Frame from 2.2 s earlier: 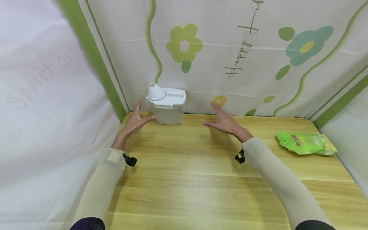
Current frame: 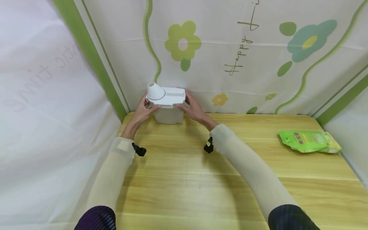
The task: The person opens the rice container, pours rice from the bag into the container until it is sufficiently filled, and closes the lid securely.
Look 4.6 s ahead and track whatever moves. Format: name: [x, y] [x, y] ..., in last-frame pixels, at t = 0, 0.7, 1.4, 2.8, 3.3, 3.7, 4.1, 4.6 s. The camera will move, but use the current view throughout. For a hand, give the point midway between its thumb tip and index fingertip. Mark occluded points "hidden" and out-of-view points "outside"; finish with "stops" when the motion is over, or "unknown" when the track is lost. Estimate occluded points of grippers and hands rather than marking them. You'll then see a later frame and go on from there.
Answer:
translucent rice container with white spouted lid: [167, 105] [172, 106] [182, 110] [202, 123] stops
left hand: [152, 98] [158, 100] [167, 103] [187, 117] [187, 120] [186, 121] [188, 119] [189, 119]
right hand: [178, 96] [184, 97] [197, 100] [220, 115] [221, 117] stops

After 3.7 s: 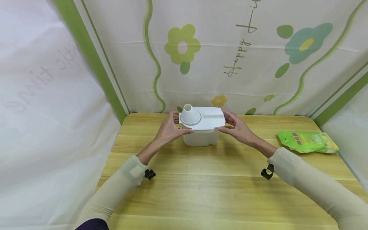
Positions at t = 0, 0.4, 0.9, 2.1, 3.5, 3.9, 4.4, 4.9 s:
left hand: [186, 122] [188, 120] [189, 120] [190, 120] [189, 120] [190, 119] [190, 118] [189, 115]

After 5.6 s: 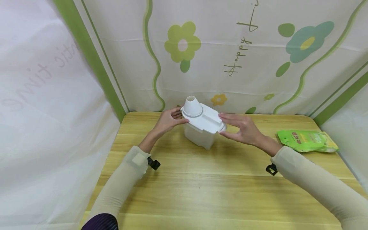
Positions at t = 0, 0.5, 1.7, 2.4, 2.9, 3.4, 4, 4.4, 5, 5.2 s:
left hand: [186, 114] [185, 111] [194, 114] [194, 111] [194, 110] [193, 111] [194, 115] stops
right hand: [220, 127] [219, 131] [215, 123] [213, 125] [209, 127] [211, 127] [217, 120] [217, 118] [215, 117] [215, 117]

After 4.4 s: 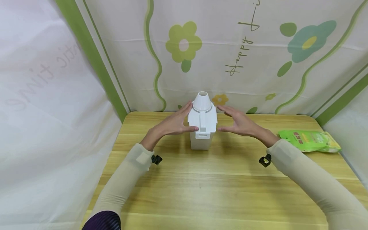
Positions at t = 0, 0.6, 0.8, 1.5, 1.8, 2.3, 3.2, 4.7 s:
right hand: [219, 118] [216, 117] [216, 117] [216, 117] [215, 118] [218, 117] [219, 116] [206, 101]

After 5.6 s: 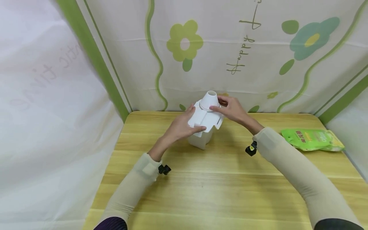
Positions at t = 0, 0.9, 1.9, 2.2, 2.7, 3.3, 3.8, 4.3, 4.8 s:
left hand: [200, 116] [192, 112] [192, 113] [192, 113] [192, 112] [199, 115] stops
right hand: [212, 103] [221, 110] [221, 111] [222, 113] [225, 114] [228, 117] [228, 117] stops

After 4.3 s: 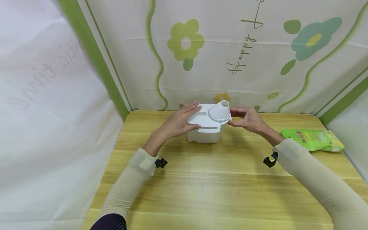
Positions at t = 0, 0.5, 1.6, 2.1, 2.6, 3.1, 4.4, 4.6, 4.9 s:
left hand: [201, 117] [200, 117] [201, 117] [200, 112] [196, 109] [197, 108] [205, 118] stops
right hand: [228, 117] [231, 115] [225, 110] [222, 114] [226, 117] [224, 124] [221, 122] [219, 124] [218, 124]

